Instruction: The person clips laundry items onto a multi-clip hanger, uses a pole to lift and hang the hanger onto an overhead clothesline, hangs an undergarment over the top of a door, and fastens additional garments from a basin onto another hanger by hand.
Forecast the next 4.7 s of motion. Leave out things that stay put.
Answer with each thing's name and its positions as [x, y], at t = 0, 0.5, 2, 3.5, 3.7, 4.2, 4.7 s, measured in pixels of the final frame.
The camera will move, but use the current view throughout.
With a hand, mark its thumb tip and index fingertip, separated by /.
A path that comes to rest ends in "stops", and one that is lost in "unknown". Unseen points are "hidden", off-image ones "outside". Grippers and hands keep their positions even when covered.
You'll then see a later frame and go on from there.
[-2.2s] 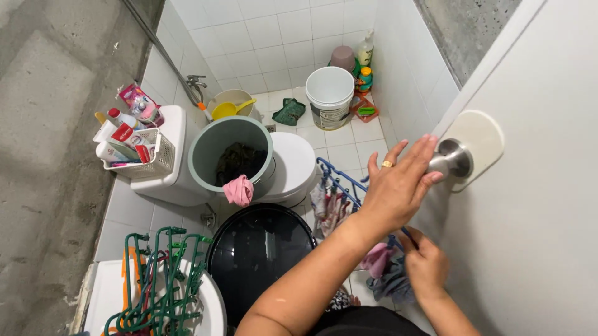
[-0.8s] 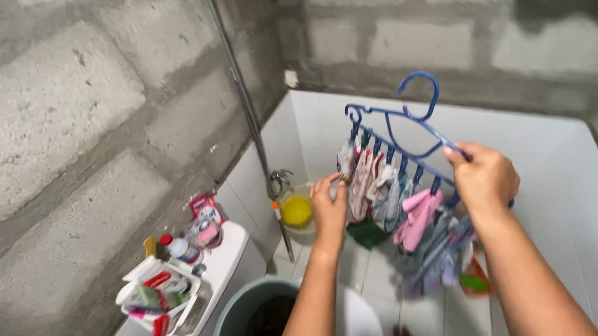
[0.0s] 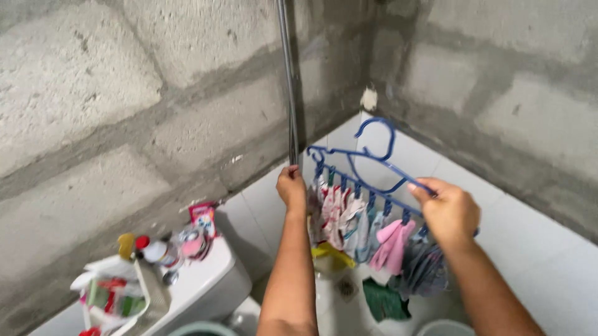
blue clip hanger with laundry: [376, 198] [350, 157] [548, 0] outside outside hidden hidden
metal reaching pole: [293, 159] [291, 143] [414, 136] [489, 76] [495, 55] outside outside
left hand: [294, 169]/[294, 166] [291, 150]/[287, 142] [427, 172]/[421, 156] [493, 117]/[489, 92] [492, 113]/[491, 88] [555, 80]/[558, 40] outside
right hand: [410, 186]/[418, 180] [376, 146]/[381, 143] outside outside outside outside unknown

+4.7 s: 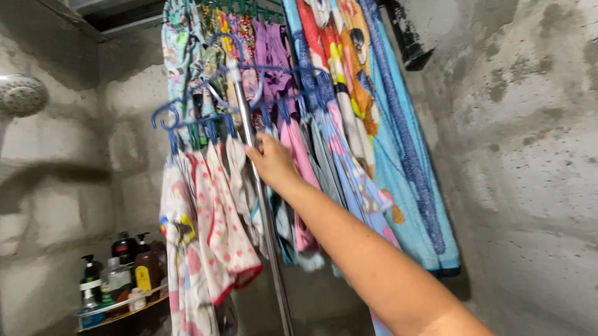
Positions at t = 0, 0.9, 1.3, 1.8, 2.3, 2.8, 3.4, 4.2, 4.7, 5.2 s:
blue clip hanger with laundry: [257, 126] [308, 13] [327, 0] [331, 8] [327, 6] outside [361, 0] [304, 42] [374, 9] [370, 10]
metal reaching pole: [271, 247] [316, 166] [337, 159] [337, 161] [340, 157] [352, 159] [361, 165] [361, 152] [373, 170] [350, 162]
left hand: [287, 317]/[273, 295] [319, 148]/[299, 120] [335, 117]/[316, 89] [331, 100]/[312, 74] [331, 82]/[312, 55] [348, 86]/[330, 57] [360, 98]/[338, 69] [359, 71]/[341, 43] [371, 100]/[350, 73] [357, 88]/[337, 60]
right hand: [247, 149]/[257, 136] [365, 106]/[375, 59] [399, 80]/[396, 52] [388, 78]/[401, 38] [402, 58]/[419, 16] [417, 59]/[440, 14] [431, 67]/[455, 32] [419, 57]/[448, 13] [428, 77]/[457, 40] [429, 78]/[453, 42]

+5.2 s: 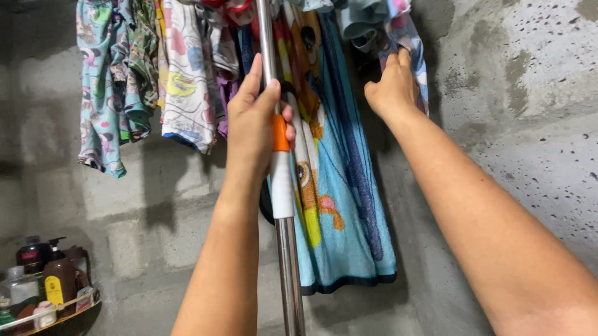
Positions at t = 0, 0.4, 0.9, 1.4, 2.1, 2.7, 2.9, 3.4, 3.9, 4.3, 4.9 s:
blue clip hanger with laundry: [299, 6] [216, 60] [413, 106] hidden hidden hidden hidden hidden hidden hidden hidden
metal reaching pole: [281, 168] [291, 213] [257, 235] outside outside hidden hidden hidden hidden hidden hidden
left hand: [281, 89]/[263, 56] [289, 141]/[268, 103] [277, 275]/[245, 231] outside unknown
right hand: [369, 85]/[393, 51] [363, 85]/[381, 51] [308, 181]/[303, 164] outside outside unknown

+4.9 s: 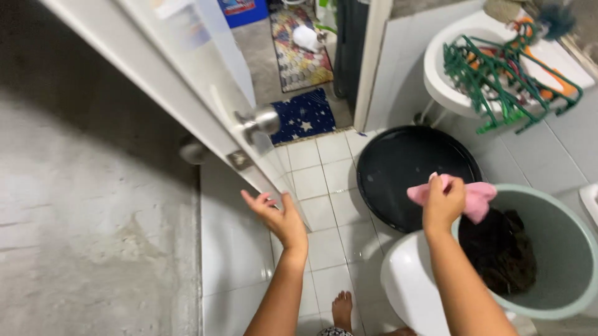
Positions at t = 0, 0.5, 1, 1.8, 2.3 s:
white door: [206, 93] [224, 43] outside stops
pink underwear: [458, 196] [352, 200] [336, 179] [275, 136] [234, 122]
left hand: [287, 197]/[249, 192] [309, 187]/[291, 167] [316, 165]/[315, 146] outside [132, 5]/outside
right hand: [436, 177]/[440, 183] [368, 174]/[370, 178] [330, 137]/[331, 131] outside/[327, 11] [268, 10]/outside

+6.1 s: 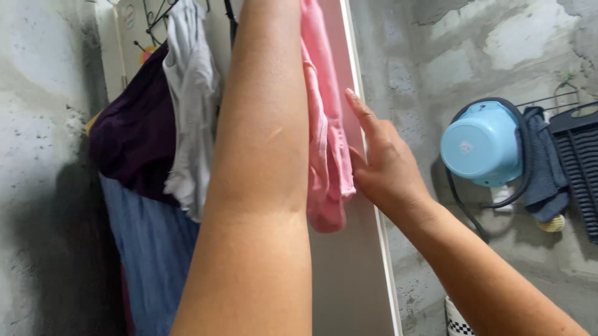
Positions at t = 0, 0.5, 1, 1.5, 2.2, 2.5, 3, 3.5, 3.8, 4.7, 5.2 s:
white door: [341, 252] [341, 268] outside outside outside outside outside outside hidden hidden hidden
right hand: [345, 155]/[351, 93] [334, 147]/[345, 82] [348, 207]/[363, 150] outside outside outside outside outside outside outside outside

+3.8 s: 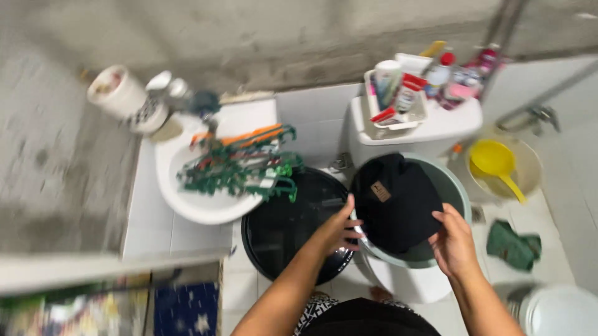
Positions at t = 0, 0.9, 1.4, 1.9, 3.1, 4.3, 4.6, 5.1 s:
black cap: [396, 203] [385, 212] [313, 230] [207, 242] [249, 275] [231, 247] [199, 239] [205, 234]
dark green clip hanger: [234, 184] [234, 184] [243, 185] [263, 207] [276, 248] [249, 210] [236, 193] [244, 192]
green hanger with bright green clips: [245, 168] [245, 168] [245, 168] [245, 168] [215, 141] [134, 119] [134, 119] [111, 103]
dark red hanger: hidden [251, 158] [251, 158] [251, 158] [234, 140] [180, 153] [179, 145] [162, 153]
left hand: [346, 196]/[356, 211] [320, 215]/[318, 193] [213, 180]/[209, 172] [228, 210]/[233, 205] [192, 147]/[194, 144] [115, 126]/[115, 121] [114, 127]/[116, 124] [89, 109]/[91, 103]
right hand: [437, 214]/[430, 204] [420, 204]/[415, 192] [327, 218]/[334, 206] [231, 224]/[244, 206] [276, 247]/[269, 251] [264, 226]/[260, 221] [226, 213]/[226, 207] [227, 213]/[231, 207]

